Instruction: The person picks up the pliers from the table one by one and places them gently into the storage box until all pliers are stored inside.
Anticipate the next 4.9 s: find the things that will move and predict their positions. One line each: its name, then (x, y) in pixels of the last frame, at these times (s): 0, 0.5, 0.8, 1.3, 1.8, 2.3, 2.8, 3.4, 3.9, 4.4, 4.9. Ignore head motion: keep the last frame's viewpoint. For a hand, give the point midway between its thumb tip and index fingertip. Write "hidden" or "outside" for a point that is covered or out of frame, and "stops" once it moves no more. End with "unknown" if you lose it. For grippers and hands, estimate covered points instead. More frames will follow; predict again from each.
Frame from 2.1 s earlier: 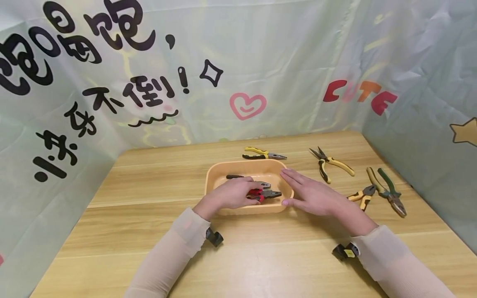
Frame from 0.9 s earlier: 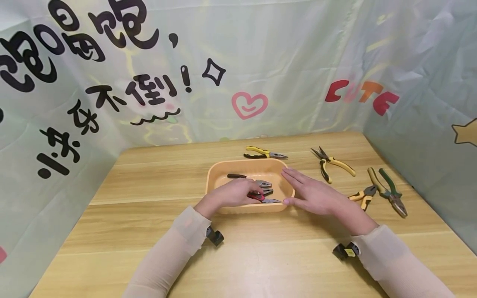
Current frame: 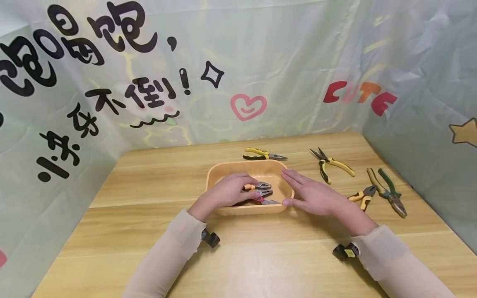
left hand: (264, 191) (256, 187) (252, 188) (243, 187) (236, 186) (228, 185) (222, 187) (222, 188) unknown

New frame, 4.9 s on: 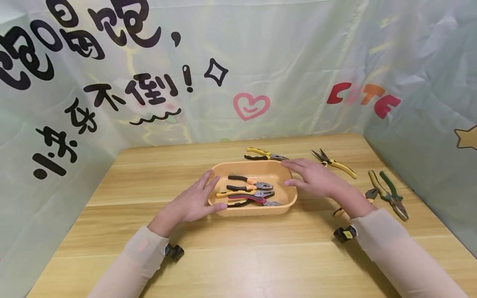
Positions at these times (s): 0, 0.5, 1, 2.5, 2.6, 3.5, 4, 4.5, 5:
right hand: (288, 173) (285, 167) (284, 162) (276, 153) (275, 154) (279, 159) (276, 155) (271, 157) (279, 158)

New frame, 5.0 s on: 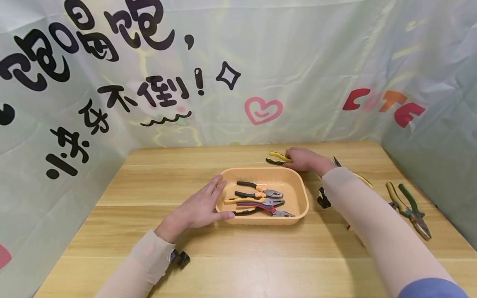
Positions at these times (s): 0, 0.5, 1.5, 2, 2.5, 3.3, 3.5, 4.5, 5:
bright yellow and black long-nose pliers: (285, 161) (293, 157) (301, 154) (304, 154) (305, 154) (306, 156) (306, 157) (297, 166) (291, 171)
right hand: (290, 164) (299, 161) (308, 159) (309, 159) (311, 158) (311, 160) (311, 160) (301, 169) (295, 174)

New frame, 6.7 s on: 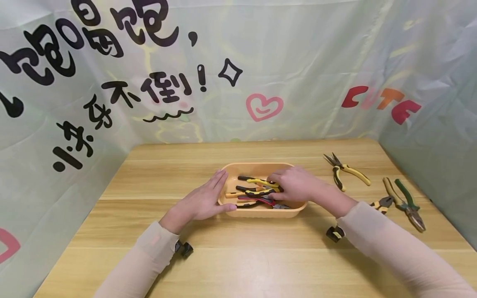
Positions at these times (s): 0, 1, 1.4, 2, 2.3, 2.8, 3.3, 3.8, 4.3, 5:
bright yellow and black long-nose pliers: (268, 188) (262, 196) (263, 196) (263, 197) stops
right hand: (272, 190) (265, 197) (265, 198) (265, 197) (266, 195) (271, 190) (280, 182) (286, 175) (295, 167) (305, 166)

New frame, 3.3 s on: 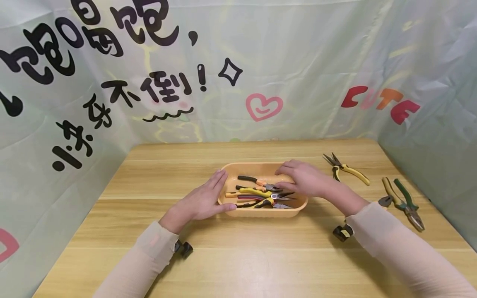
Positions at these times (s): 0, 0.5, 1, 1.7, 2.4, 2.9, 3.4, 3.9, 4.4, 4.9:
right hand: (280, 181) (286, 174) (295, 167) (305, 166) (317, 168) (327, 168) (334, 171) (338, 172) (346, 173) (346, 173)

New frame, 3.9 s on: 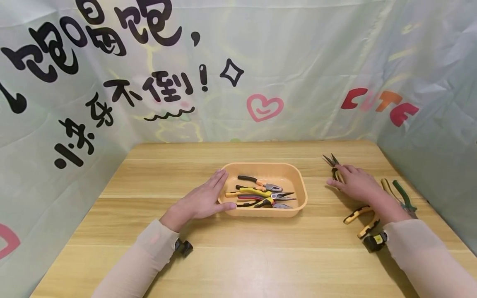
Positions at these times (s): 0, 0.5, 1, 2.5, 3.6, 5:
pale yellow needle-nose pliers with dark jaws: (338, 168) (340, 169) (341, 171) (338, 173) (335, 174) (329, 175)
right hand: (337, 173) (345, 174) (346, 174) (349, 176) (344, 177) (339, 177)

